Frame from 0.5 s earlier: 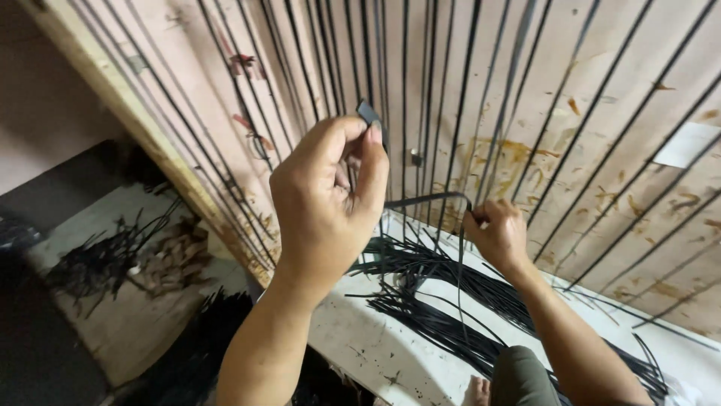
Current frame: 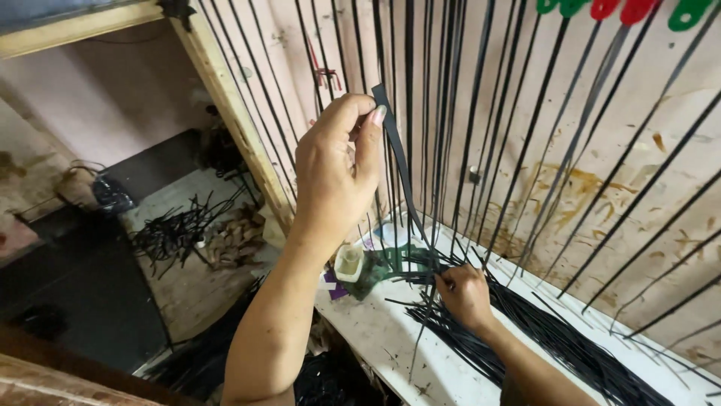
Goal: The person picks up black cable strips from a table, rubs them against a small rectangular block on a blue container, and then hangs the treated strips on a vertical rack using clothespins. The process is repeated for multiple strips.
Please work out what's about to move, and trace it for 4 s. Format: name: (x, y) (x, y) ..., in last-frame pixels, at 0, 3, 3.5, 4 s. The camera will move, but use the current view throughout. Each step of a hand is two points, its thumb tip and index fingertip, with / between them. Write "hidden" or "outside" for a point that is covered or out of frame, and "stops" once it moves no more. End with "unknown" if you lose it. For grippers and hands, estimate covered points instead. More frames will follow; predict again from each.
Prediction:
black strip: (415, 214) (388, 162) (394, 162) (411, 145)
left hand: (377, 112)/(379, 119) (367, 57)/(372, 47) (378, 51)/(383, 46) (393, 23)/(397, 25)

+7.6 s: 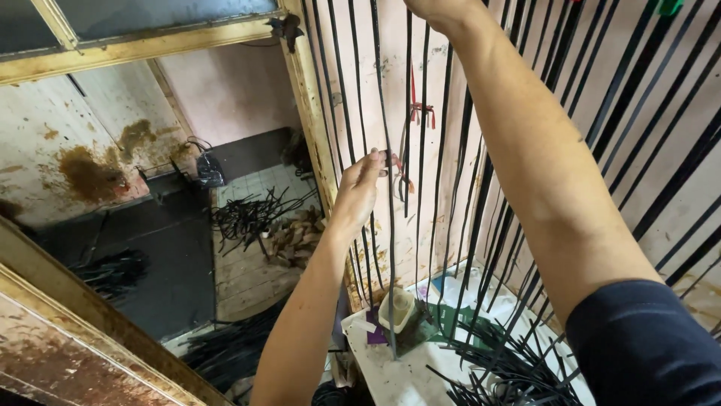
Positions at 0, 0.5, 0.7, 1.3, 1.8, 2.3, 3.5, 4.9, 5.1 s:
black strip: (390, 186) (392, 194) (391, 190) (411, 293) (411, 293) (411, 293) hidden hidden hidden
left hand: (373, 153)/(389, 158) (372, 156)/(386, 161) (374, 157)/(385, 161) (400, 207)/(402, 185) (459, 394)/(464, 388) outside outside outside outside

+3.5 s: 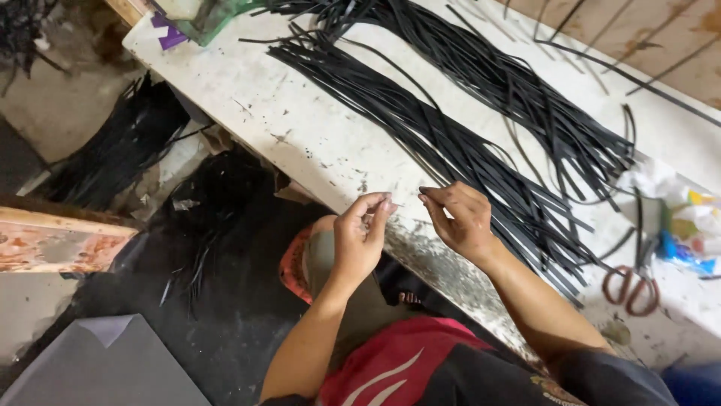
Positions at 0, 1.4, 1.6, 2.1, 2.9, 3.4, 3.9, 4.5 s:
black strip: hidden (426, 173) (425, 185) (472, 174) (518, 201) (565, 219) (608, 230) outside
left hand: (385, 204)/(389, 199) (432, 203)/(432, 200) (435, 201)/(434, 198) (464, 181)/(467, 169) (513, 208)/(516, 197) (558, 220)/(565, 215) (575, 220)/(587, 219) outside
right hand: (420, 194)/(418, 193) (436, 192)/(434, 184) (434, 195)/(434, 192) (480, 180)/(474, 187) (532, 213)/(529, 204) (563, 229)/(566, 222) (634, 245)/(633, 242) outside

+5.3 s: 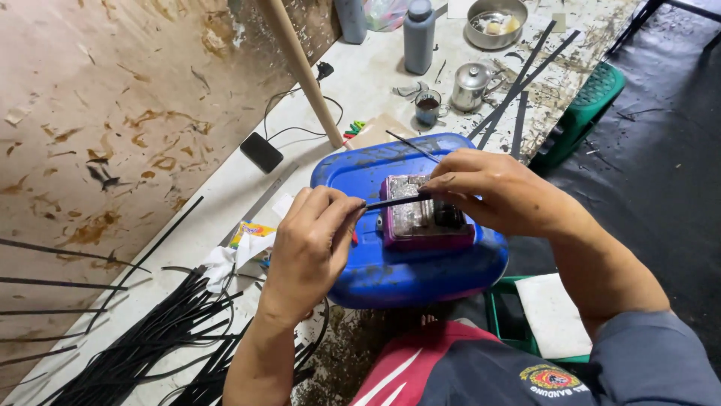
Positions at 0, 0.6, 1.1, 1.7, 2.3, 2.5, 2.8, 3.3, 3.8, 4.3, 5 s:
black strip: (394, 202) (404, 193) (409, 196) (408, 192) (407, 198) (411, 197) (429, 197) (427, 197) (444, 194) stops
left hand: (358, 208)/(363, 208) (366, 197)/(372, 196) (371, 194)/(378, 197) (378, 195)/(384, 193) (376, 200)/(383, 198) (386, 200)/(393, 197) (400, 202)/(408, 201) (405, 198)/(409, 204) (410, 200)/(418, 197) (417, 205)/(425, 200) (418, 205)/(424, 199)
right hand: (436, 192)/(425, 195) (440, 189)/(434, 193) (447, 183)/(440, 187) (440, 184)/(434, 188) (435, 193)/(434, 198) (445, 194)/(441, 199) (463, 194)/(459, 202) (450, 195)/(443, 199) (471, 195)/(465, 201) (480, 194)/(475, 200) (480, 194)/(475, 201)

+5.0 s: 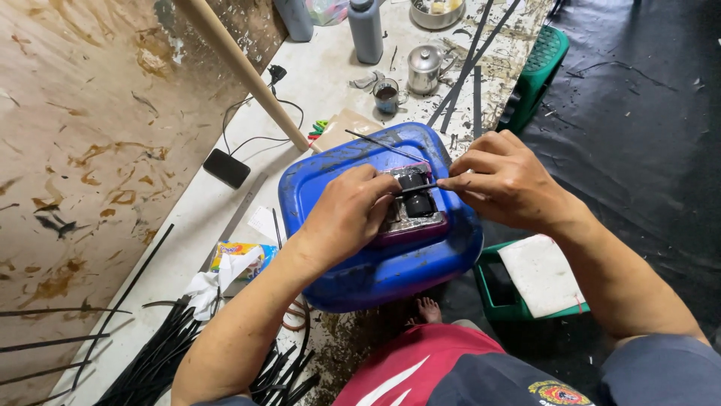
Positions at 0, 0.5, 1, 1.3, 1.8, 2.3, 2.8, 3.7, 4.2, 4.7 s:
right hand: (449, 181)/(445, 189) (448, 182)/(443, 188) (432, 185)/(426, 191) (447, 182)/(443, 188) (453, 180)/(449, 186) (438, 182)/(434, 189) (429, 184)/(424, 191) (455, 179)/(450, 183) (435, 179)/(428, 188) (448, 180)/(442, 185)

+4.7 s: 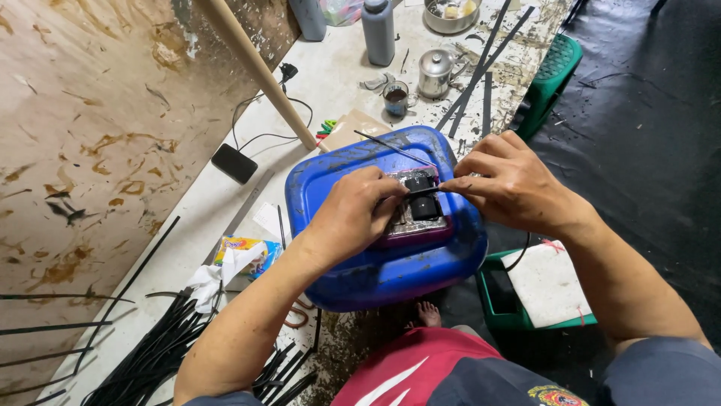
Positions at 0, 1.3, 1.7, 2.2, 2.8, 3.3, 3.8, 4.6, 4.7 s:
right hand: (455, 185)/(449, 190) (437, 192)/(440, 194) (445, 191)/(446, 192) (457, 188)/(453, 193) (453, 191)/(449, 194) (431, 191)/(428, 196) (455, 191)/(453, 193) (437, 194)/(431, 197) (432, 194)/(426, 198)

